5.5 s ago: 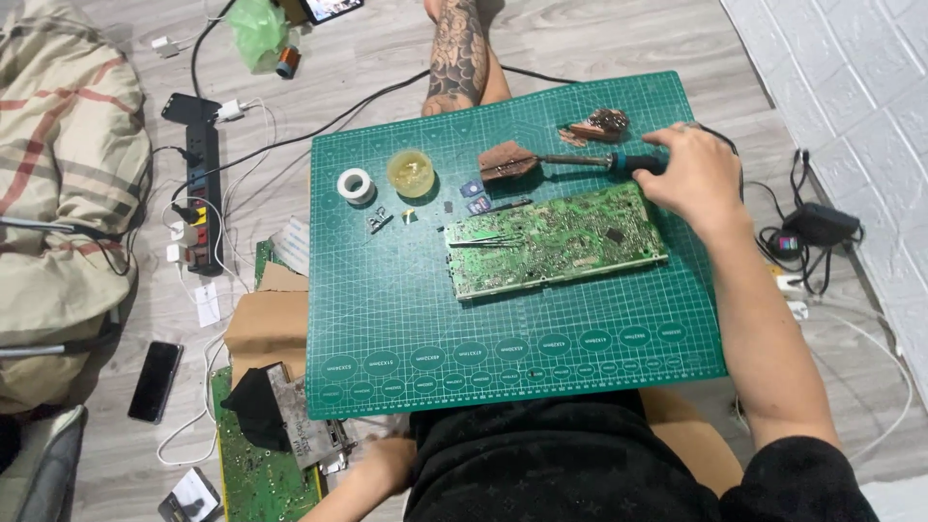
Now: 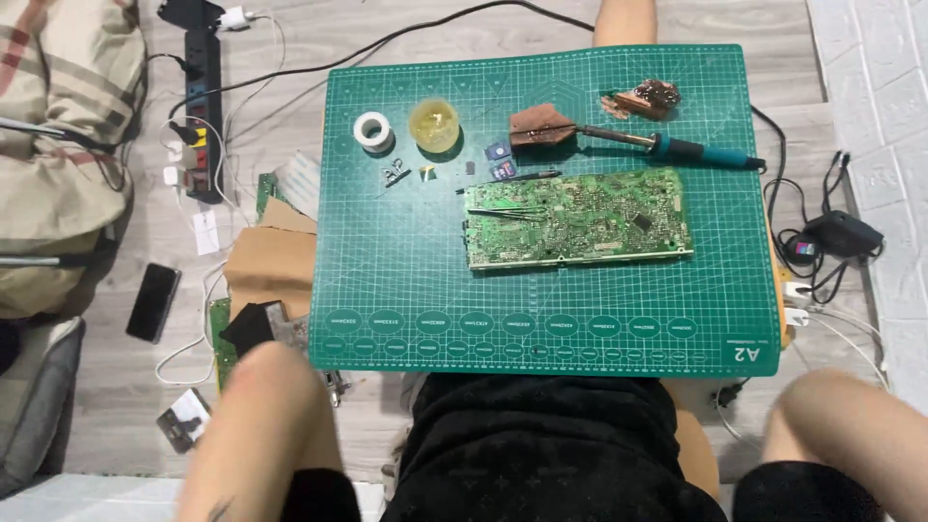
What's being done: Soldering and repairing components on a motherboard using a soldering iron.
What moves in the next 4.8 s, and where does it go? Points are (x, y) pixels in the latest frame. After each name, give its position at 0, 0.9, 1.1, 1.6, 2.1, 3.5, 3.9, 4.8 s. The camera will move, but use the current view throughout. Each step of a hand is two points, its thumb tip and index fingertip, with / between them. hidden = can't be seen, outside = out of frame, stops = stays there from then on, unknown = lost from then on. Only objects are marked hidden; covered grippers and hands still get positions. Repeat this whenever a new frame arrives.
teal-handled soldering iron: (658, 144) (643, 165) (642, 165) (655, 159) (655, 159) (654, 159) (656, 160) (670, 167)
left hand: (258, 398)/(289, 372) (505, 216)/(489, 208) (505, 219)/(492, 211) (511, 221)/(498, 214) (510, 217)/(499, 212) (509, 210)/(499, 212) (515, 217)/(508, 206) (511, 209)/(509, 205)
right hand: (905, 309)/(900, 309) (684, 168)/(670, 148) (683, 168)/(668, 150) (672, 170)/(664, 147) (671, 170)/(663, 147) (669, 172)/(662, 147) (667, 172)/(663, 148) (679, 151)/(664, 143)

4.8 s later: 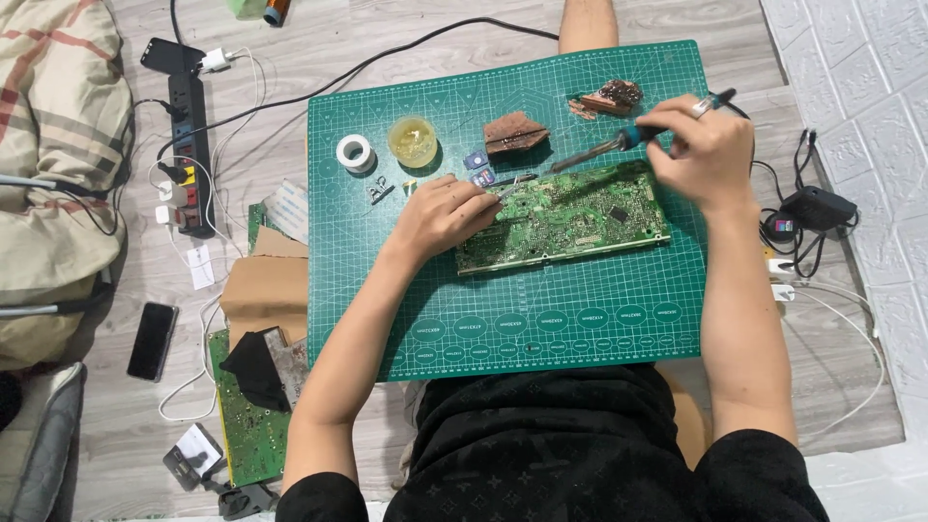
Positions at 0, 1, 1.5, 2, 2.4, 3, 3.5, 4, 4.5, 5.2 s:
teal-handled soldering iron: (629, 138) (611, 150) (610, 151) (603, 155) stops
metal tweezers: (500, 197) (504, 201) (503, 201) (495, 187) (486, 180) (471, 167) (472, 168) stops
left hand: (496, 202)/(493, 197) (497, 204)/(491, 207) (497, 203)/(493, 204) (492, 191)/(490, 190) (488, 187)/(487, 186) (460, 174)/(467, 166) (460, 173)/(465, 161) (463, 179)/(471, 173) stops
right hand: (657, 134)/(641, 127) (634, 143)/(624, 143) (634, 143)/(624, 145) (626, 147)/(616, 147) (625, 145)/(617, 146) (623, 143)/(618, 146) (630, 142)/(610, 145) (623, 145)/(617, 147) stops

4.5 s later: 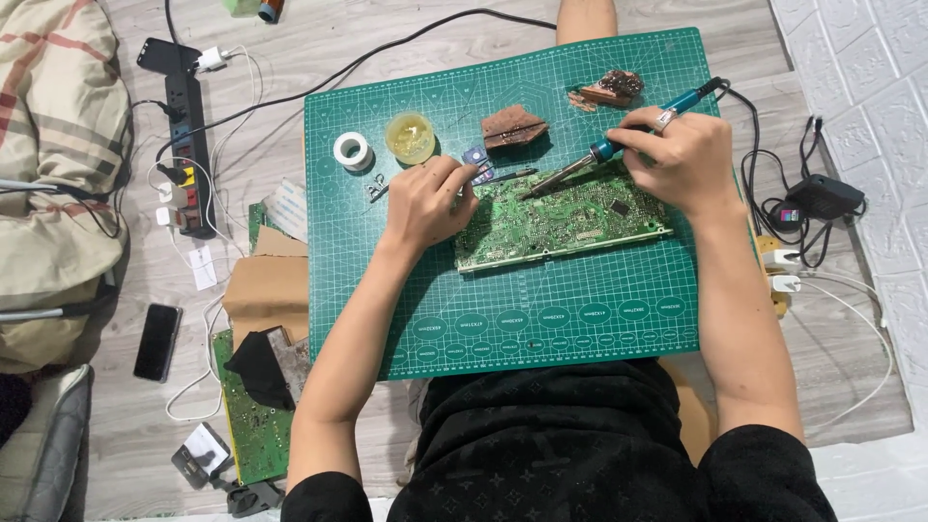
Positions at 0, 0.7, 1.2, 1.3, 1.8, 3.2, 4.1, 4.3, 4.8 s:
teal-handled soldering iron: (603, 149) (603, 147) (603, 148) (604, 147) (603, 151) (591, 139) (600, 124) (607, 118) (612, 116)
metal tweezers: (477, 170) (477, 168) (475, 169) (476, 170) (477, 171) (474, 158) (452, 161) (456, 164) (458, 171)
left hand: (463, 176)/(471, 172) (465, 177)/(473, 170) (462, 178)/(472, 171) (462, 179)/(472, 172) (463, 180)/(472, 170) (449, 170)/(478, 157) (446, 167)/(437, 175) (452, 169)/(442, 179) (459, 173)/(445, 182)
right hand: (627, 136)/(622, 138) (628, 137)/(621, 137) (626, 138)/(622, 139) (627, 136)/(623, 137) (628, 140)/(622, 141) (620, 128)/(606, 127) (621, 117)/(618, 114) (636, 108)/(623, 109) (647, 115)/(625, 105)

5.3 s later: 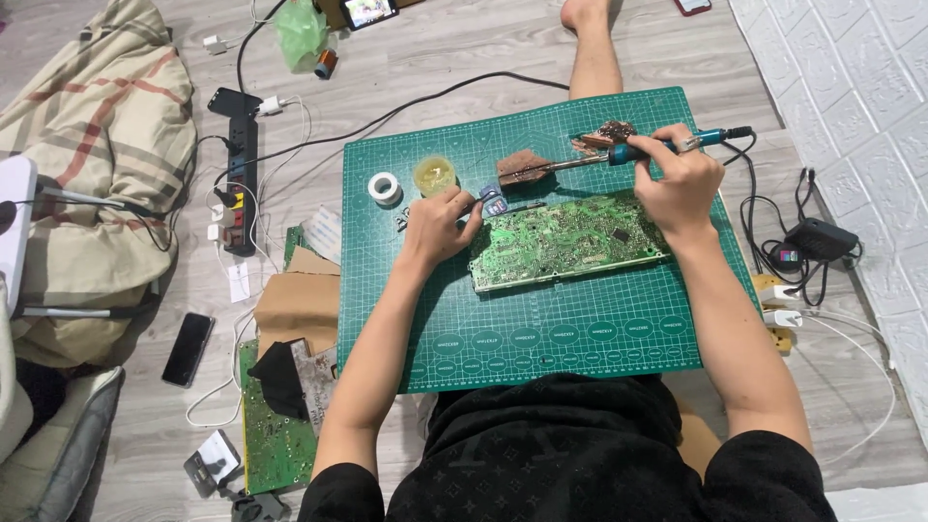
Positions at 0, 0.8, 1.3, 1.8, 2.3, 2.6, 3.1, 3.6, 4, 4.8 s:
teal-handled soldering iron: (618, 154) (611, 158) (616, 157) (624, 155) (629, 154) (630, 154) (634, 155) (639, 154) (638, 156) (641, 148)
right hand: (646, 151)/(630, 144) (636, 150)/(621, 148) (640, 159)/(630, 146) (647, 167)/(647, 148) (650, 168)/(651, 150) (650, 168)/(652, 149) (655, 167)/(658, 151) (658, 164)/(662, 151) (656, 163)/(659, 154) (659, 157)/(664, 145)

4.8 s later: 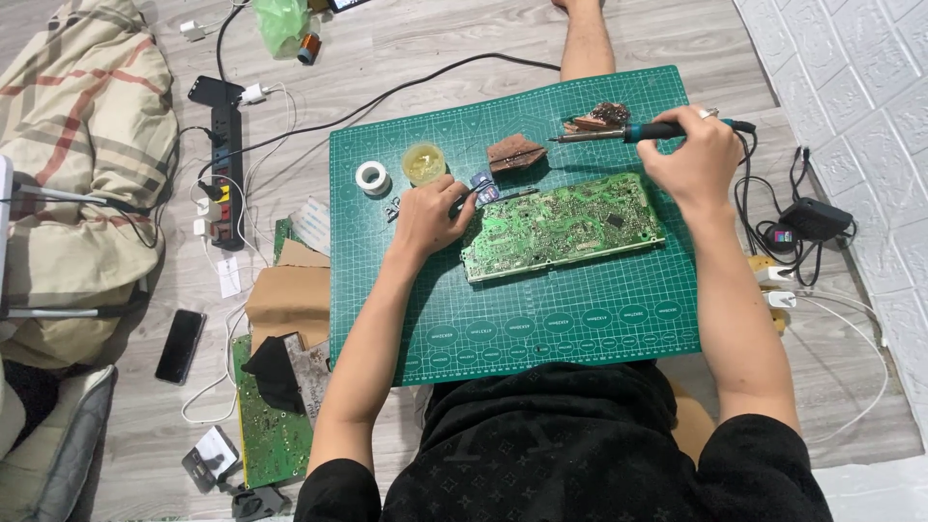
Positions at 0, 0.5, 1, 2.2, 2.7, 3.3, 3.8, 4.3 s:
teal-handled soldering iron: (634, 133) (619, 138) (622, 141) (620, 140) (621, 142) (618, 146) (621, 147) (635, 140)
right hand: (652, 142)/(657, 130) (639, 151)/(640, 133) (642, 155)/(645, 135) (644, 149)/(640, 133) (641, 153)/(639, 136) (640, 158)/(634, 141) (643, 161)/(635, 143) (655, 155)/(651, 137)

